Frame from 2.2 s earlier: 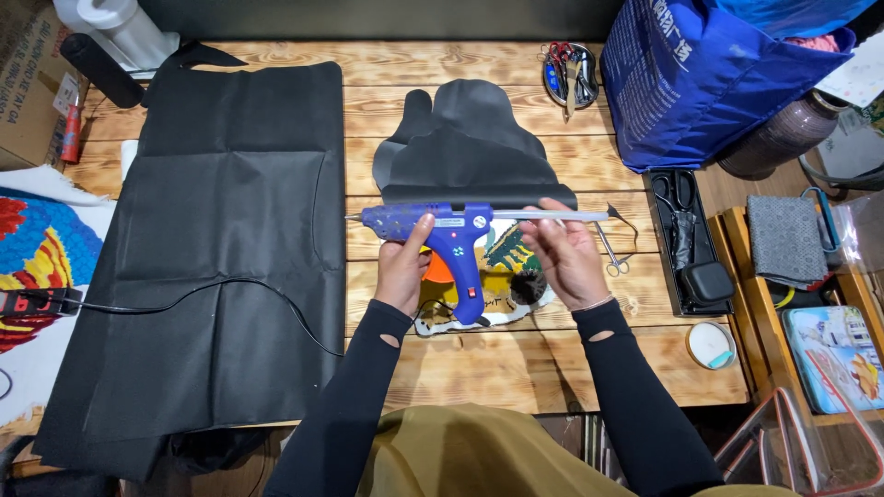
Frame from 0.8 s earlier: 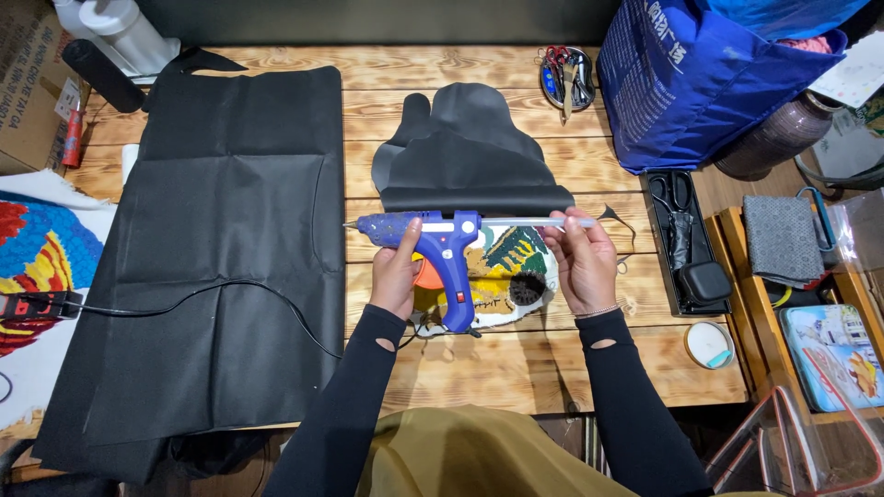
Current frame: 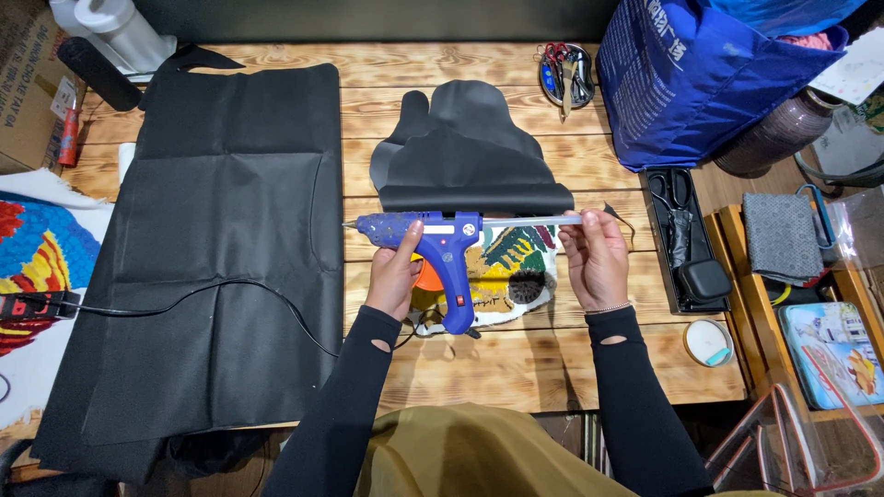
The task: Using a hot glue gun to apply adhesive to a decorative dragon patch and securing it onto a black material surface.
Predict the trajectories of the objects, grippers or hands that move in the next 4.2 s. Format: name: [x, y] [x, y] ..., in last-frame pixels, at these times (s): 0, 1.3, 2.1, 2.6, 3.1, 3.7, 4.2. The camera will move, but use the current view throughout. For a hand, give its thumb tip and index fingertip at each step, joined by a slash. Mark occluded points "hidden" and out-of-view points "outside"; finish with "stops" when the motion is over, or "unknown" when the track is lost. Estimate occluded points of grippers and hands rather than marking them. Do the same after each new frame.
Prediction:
left hand: [418, 226]/[428, 231] [424, 235]/[431, 231] [427, 234]/[434, 229] [432, 237]/[438, 233] [433, 238]/[438, 233] [438, 232]/[444, 225] [430, 217]/[439, 216]
right hand: [591, 215]/[585, 214] [505, 264]/[501, 256] [502, 259]/[501, 246] [504, 263]/[502, 252] [504, 262]/[503, 252] [515, 249]/[511, 238] [531, 247]/[534, 236]

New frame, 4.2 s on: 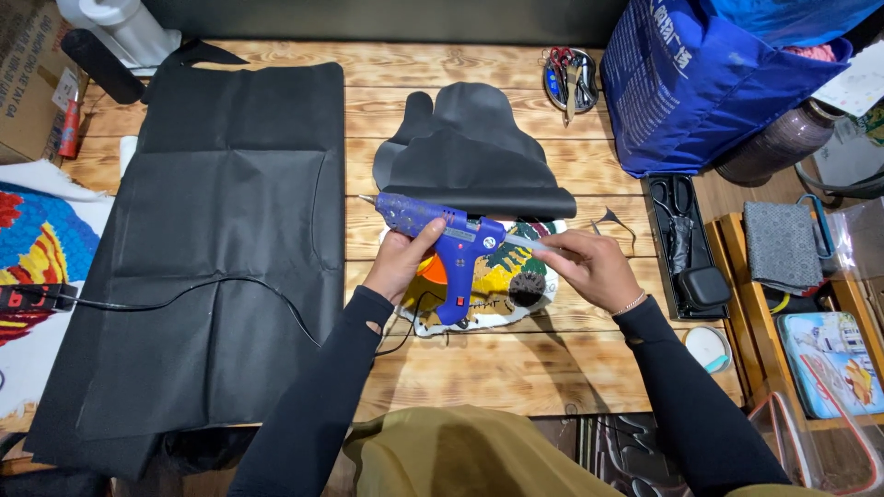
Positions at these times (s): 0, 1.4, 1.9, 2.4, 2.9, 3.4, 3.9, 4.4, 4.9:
blue hot glue gun: [450, 236] [461, 246] [487, 236] [494, 233] [493, 234] [476, 234] [443, 220] [461, 230] [472, 237]
left hand: [438, 223]/[446, 222] [462, 234]/[466, 242] [478, 280]/[477, 255] [476, 281]/[478, 269] [473, 276]/[468, 256] [469, 269]/[459, 238] [444, 258]/[455, 244] [457, 269]/[469, 256] [467, 280]/[477, 269]
right hand: [538, 257]/[542, 245] [492, 272]/[485, 254] [519, 258]/[510, 247] [524, 255]/[517, 241] [521, 254]/[513, 246] [518, 233]/[497, 241] [496, 260]/[483, 261] [497, 249]/[488, 243] [507, 227]/[495, 245]

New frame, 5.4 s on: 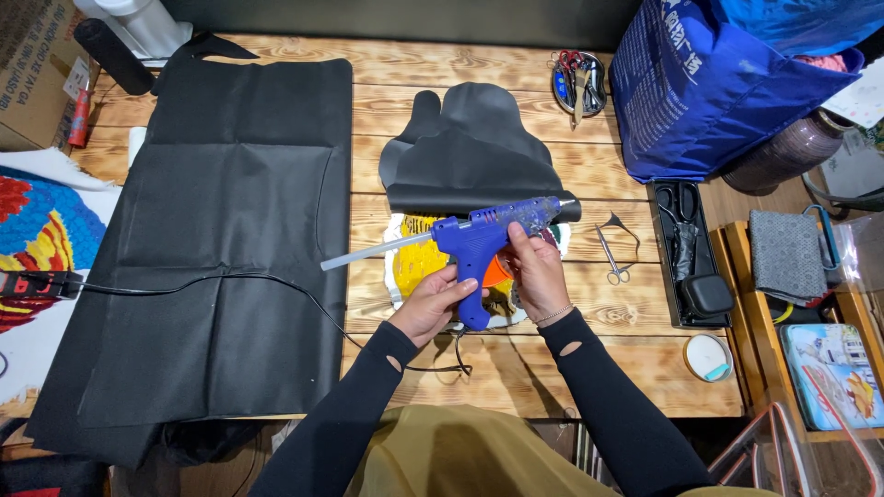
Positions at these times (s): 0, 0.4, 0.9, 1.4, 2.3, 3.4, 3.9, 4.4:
blue hot glue gun: [479, 237] [480, 236] [474, 242] [463, 238] [519, 273] [467, 266] [481, 274] [469, 260]
left hand: [473, 281]/[484, 271] [465, 262]/[476, 260] [456, 260]/[468, 257] [451, 256]/[455, 248] [426, 290]/[420, 289] [427, 320]/[421, 291] stops
right hand: [517, 226]/[498, 240] [524, 225]/[505, 235] [530, 223]/[503, 234] [491, 246]/[482, 247] [515, 296]/[511, 302] [467, 290]/[467, 290] [482, 298]/[483, 298] [468, 283]/[468, 284]

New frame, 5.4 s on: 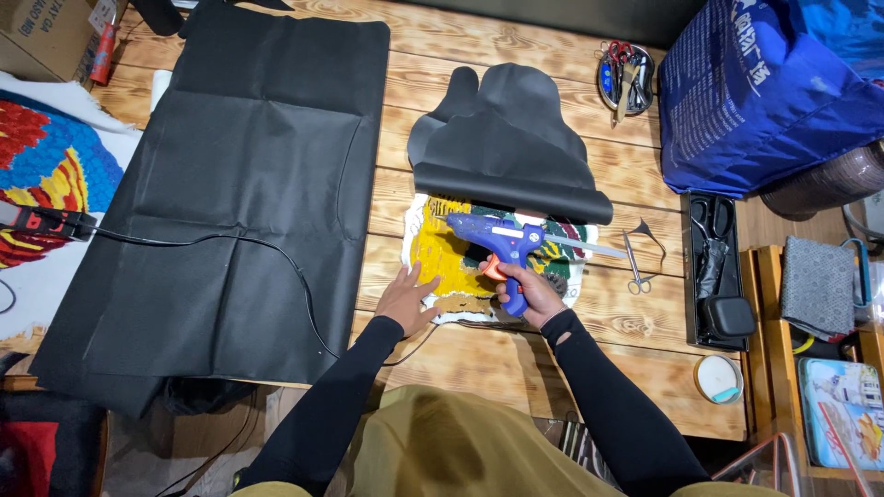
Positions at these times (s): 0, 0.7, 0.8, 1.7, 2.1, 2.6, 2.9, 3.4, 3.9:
blue hot glue gun: [507, 243] [522, 251] [521, 251] [530, 267] stops
left hand: [439, 312]/[438, 278] [445, 286]/[424, 245] [444, 288]/[423, 246] [441, 313]/[424, 251] [439, 317]/[425, 249] [439, 316]/[424, 249] [433, 301]/[412, 243] [442, 318]/[424, 295] [438, 318]/[425, 294]
right hand: [503, 264]/[490, 261] [516, 272]/[503, 269] [517, 272]/[504, 268] [519, 286]/[511, 282] stops

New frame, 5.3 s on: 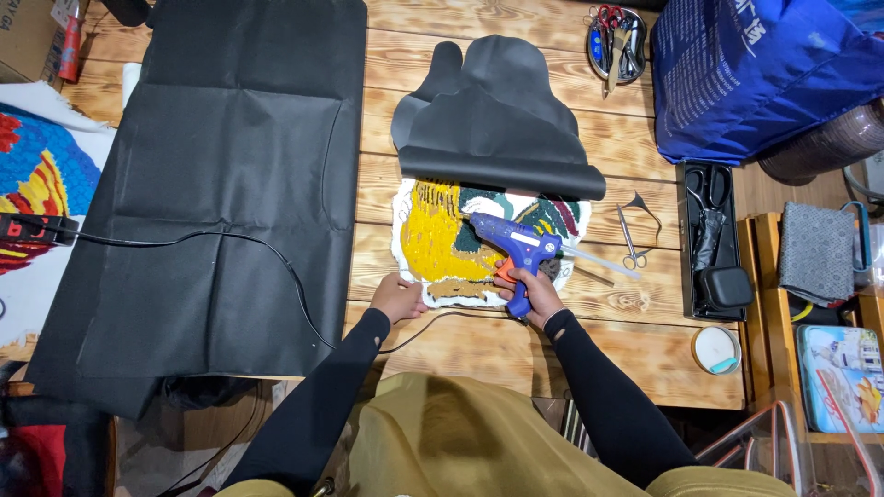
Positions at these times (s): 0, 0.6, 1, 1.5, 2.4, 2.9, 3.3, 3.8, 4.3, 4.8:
left hand: [421, 284]/[411, 287] [439, 274]/[435, 269] [444, 262]/[440, 268] [444, 261]/[444, 267] [437, 300]/[432, 279] [438, 300]/[432, 278] [444, 284]/[427, 238] [444, 297]/[428, 240] stops

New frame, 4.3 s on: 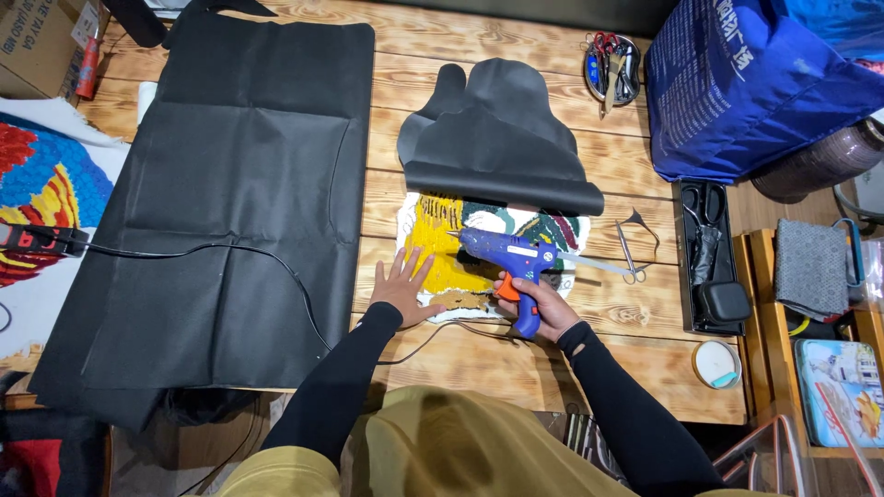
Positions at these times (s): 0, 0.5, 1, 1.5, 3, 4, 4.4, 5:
blue hot glue gun: [517, 260] [518, 258] [516, 261] [525, 249] [534, 241] [534, 243] [527, 249] [527, 247]
left hand: [446, 310]/[430, 257] [446, 310]/[430, 257] [446, 310]/[430, 256] [448, 304]/[429, 256] [501, 226]/[498, 226] [503, 227]/[503, 220] [497, 216]/[504, 225] [496, 218]/[502, 222]
right hand: [517, 278]/[504, 275] [522, 271]/[510, 278] [517, 275]/[508, 284] [519, 267]/[507, 262] [533, 242]/[512, 251] [537, 244]/[513, 261] [529, 250]/[504, 260] [530, 248]/[507, 263]

